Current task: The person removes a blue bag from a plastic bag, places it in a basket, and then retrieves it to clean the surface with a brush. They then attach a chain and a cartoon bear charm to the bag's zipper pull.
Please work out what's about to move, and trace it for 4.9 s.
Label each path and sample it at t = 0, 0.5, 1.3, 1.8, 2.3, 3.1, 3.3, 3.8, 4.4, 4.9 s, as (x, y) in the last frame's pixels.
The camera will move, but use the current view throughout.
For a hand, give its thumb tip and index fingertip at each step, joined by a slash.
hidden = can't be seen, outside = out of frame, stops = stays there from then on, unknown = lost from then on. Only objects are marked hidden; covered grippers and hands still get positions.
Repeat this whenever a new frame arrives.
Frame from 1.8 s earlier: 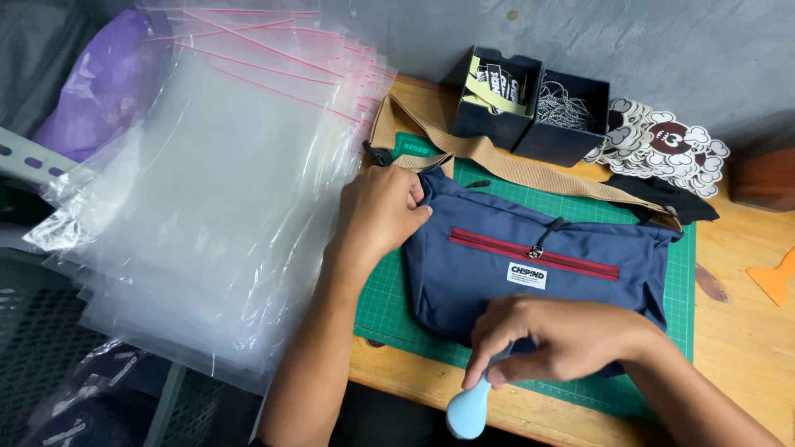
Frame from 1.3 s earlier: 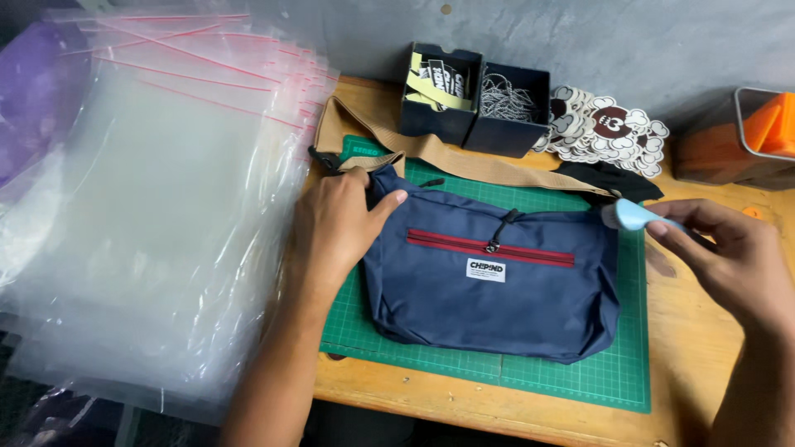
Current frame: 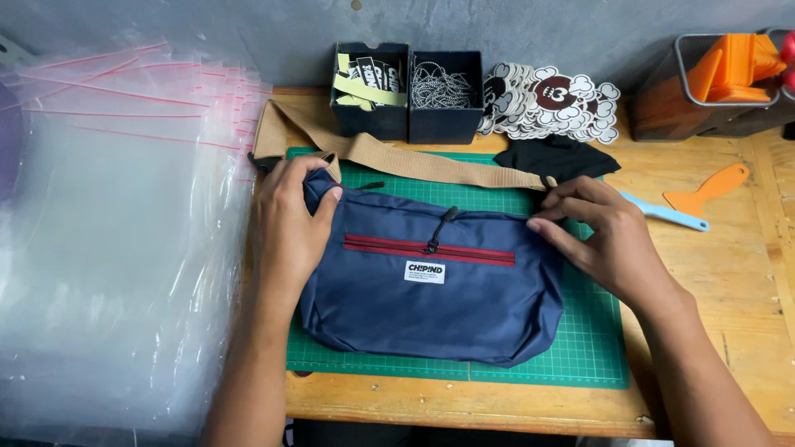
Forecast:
light blue cleaning brush: (651, 211) (651, 211) (651, 211) (651, 211) outside (633, 194) (605, 195) (581, 193) stops
navy shoulder bag with tan strap: (430, 276) (430, 279) (423, 283) (427, 286) (419, 277) (419, 277) (419, 277) (426, 293) (432, 296) (448, 287)
black cloth: (556, 158) (556, 158) (565, 170) (660, 169) stops
left hand: (334, 188)/(324, 166) (342, 194)/(336, 163) (341, 204)/(339, 175) (445, 271)/(449, 230) (544, 311)/(564, 260) (594, 226)/(592, 215) (526, 266)/(523, 203) (514, 274)/(516, 233) (482, 235)/(463, 240) (335, 173)/(305, 190)
right hand: (533, 227)/(539, 225) (538, 219)/(550, 228) (597, 182)/(603, 170) (757, 185)/(761, 163) (782, 205)/outside (646, 210)/(628, 196) (616, 212)/(610, 175) (546, 238)/(546, 228) (546, 244)/(544, 221) (363, 185)/(354, 189)

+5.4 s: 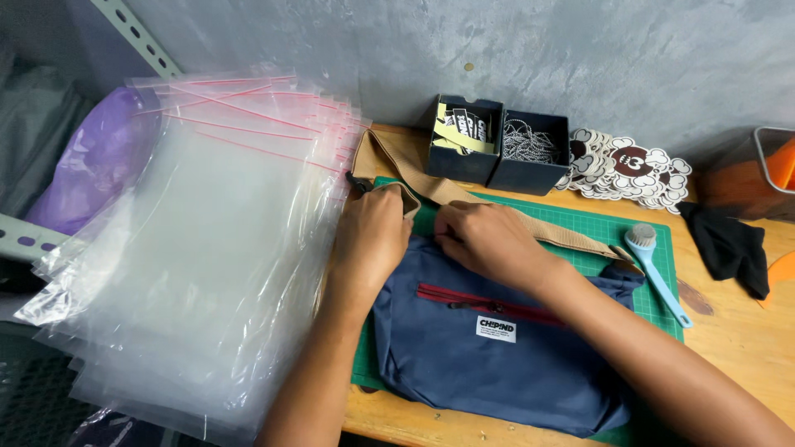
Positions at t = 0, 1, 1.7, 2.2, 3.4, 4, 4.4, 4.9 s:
navy shoulder bag with tan strap: (502, 335) (501, 316) (482, 344) (488, 339) (483, 340) (492, 334) stops
left hand: (407, 220)/(397, 209) (578, 259)/(578, 250) (583, 337)/(589, 320) (596, 288)/(579, 280) (568, 265)/(558, 269) (577, 254)/(569, 251) (566, 248)/(556, 251) (576, 245)/(562, 254)
right hand: (444, 242)/(451, 237) (616, 253)/(620, 244) (602, 273)/(606, 266) (596, 262)/(601, 253) (607, 311)/(616, 307) (583, 199)/(588, 195) (545, 136)/(548, 143) (573, 111)/(573, 120)

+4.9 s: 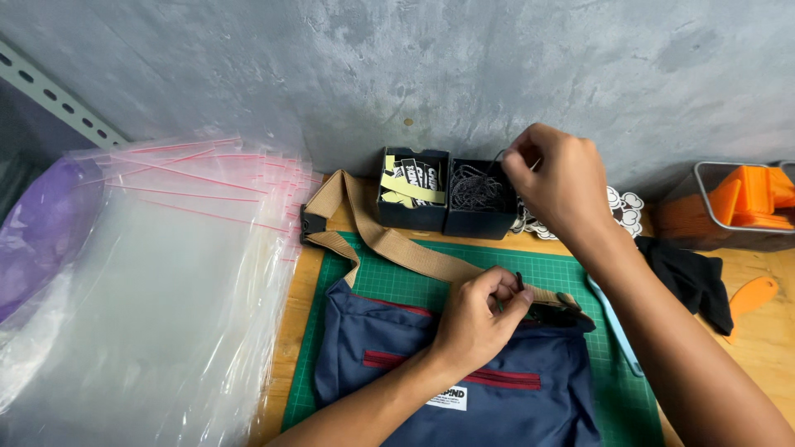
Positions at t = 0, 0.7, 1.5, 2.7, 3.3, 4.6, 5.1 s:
small metal ball chain: (494, 161) (569, 295) (549, 304) (547, 314) (558, 312) (567, 303) (557, 294)
left hand: (530, 291)/(519, 301) (531, 295)/(528, 297) (538, 299)/(539, 299) (525, 306)/(534, 286) (538, 302)/(534, 296) (566, 338)/(563, 332) (551, 303)/(559, 305)
right hand: (513, 156)/(516, 164) (581, 282)/(582, 286) (562, 294)/(565, 304) (570, 308)/(566, 313) (588, 310)/(584, 302) (552, 297)/(555, 293) (605, 214)/(611, 239)

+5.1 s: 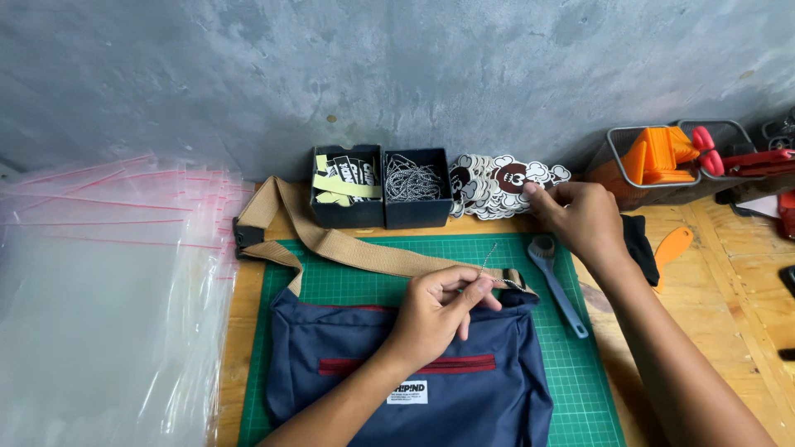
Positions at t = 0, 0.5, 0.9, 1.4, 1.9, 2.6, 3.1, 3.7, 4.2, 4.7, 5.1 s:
small metal ball chain: (493, 272) (493, 267) (492, 269) (499, 284) (500, 302) (485, 282) (487, 289) (485, 290) (487, 285) (484, 283) (506, 298)
cartoon bear charm: (514, 178) (540, 157) (555, 298) (532, 316) (526, 330) (530, 343) (516, 340) (516, 335) (499, 332) (496, 332) (485, 338)
left hand: (488, 282)/(496, 282) (486, 275)/(493, 284) (485, 281)/(497, 283) (488, 287)/(498, 286) (508, 319)/(508, 304) (493, 298)/(504, 303) (499, 309)/(505, 309) (498, 309)/(500, 305) (497, 306)/(501, 300) (496, 303)/(498, 295) (497, 302)/(505, 286)
right hand: (533, 189)/(542, 212) (565, 163)/(569, 170) (558, 264)/(558, 270) (532, 287)/(541, 296) (523, 308)/(531, 320) (529, 312)/(529, 321) (522, 317)/(520, 318) (518, 314)/(516, 302) (507, 316)/(509, 282) (512, 311)/(512, 310) (514, 307)/(517, 304)

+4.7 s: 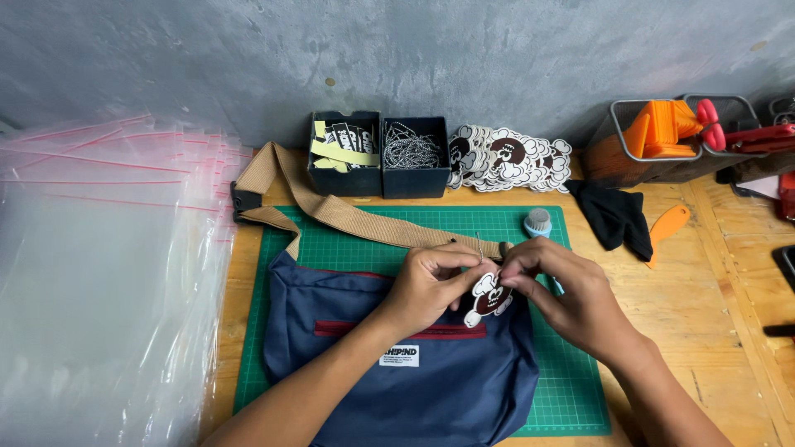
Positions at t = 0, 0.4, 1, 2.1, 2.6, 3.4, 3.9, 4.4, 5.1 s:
small metal ball chain: (481, 251) (501, 265) (501, 273) (506, 265) (506, 263) (508, 264) (503, 268) (503, 269) (491, 271)
cartoon bear charm: (489, 297) (479, 301) (482, 304) (479, 299) (502, 305) (496, 306) (493, 305) (497, 307) (499, 312)
left hand: (491, 271)/(494, 264) (492, 268)/(501, 253) (503, 277)/(499, 285) (504, 291)/(513, 252) (512, 283)/(510, 260) (502, 270)/(503, 267) (499, 268)/(502, 267) (503, 279)/(498, 257) (490, 280)/(484, 283)
right hand: (507, 278)/(506, 277) (509, 274)/(512, 271) (504, 277)/(509, 276) (522, 262)/(538, 231) (513, 268)/(527, 238) (509, 265)/(511, 238) (507, 265)/(504, 255) (509, 256)/(508, 257) (485, 272)/(493, 274)

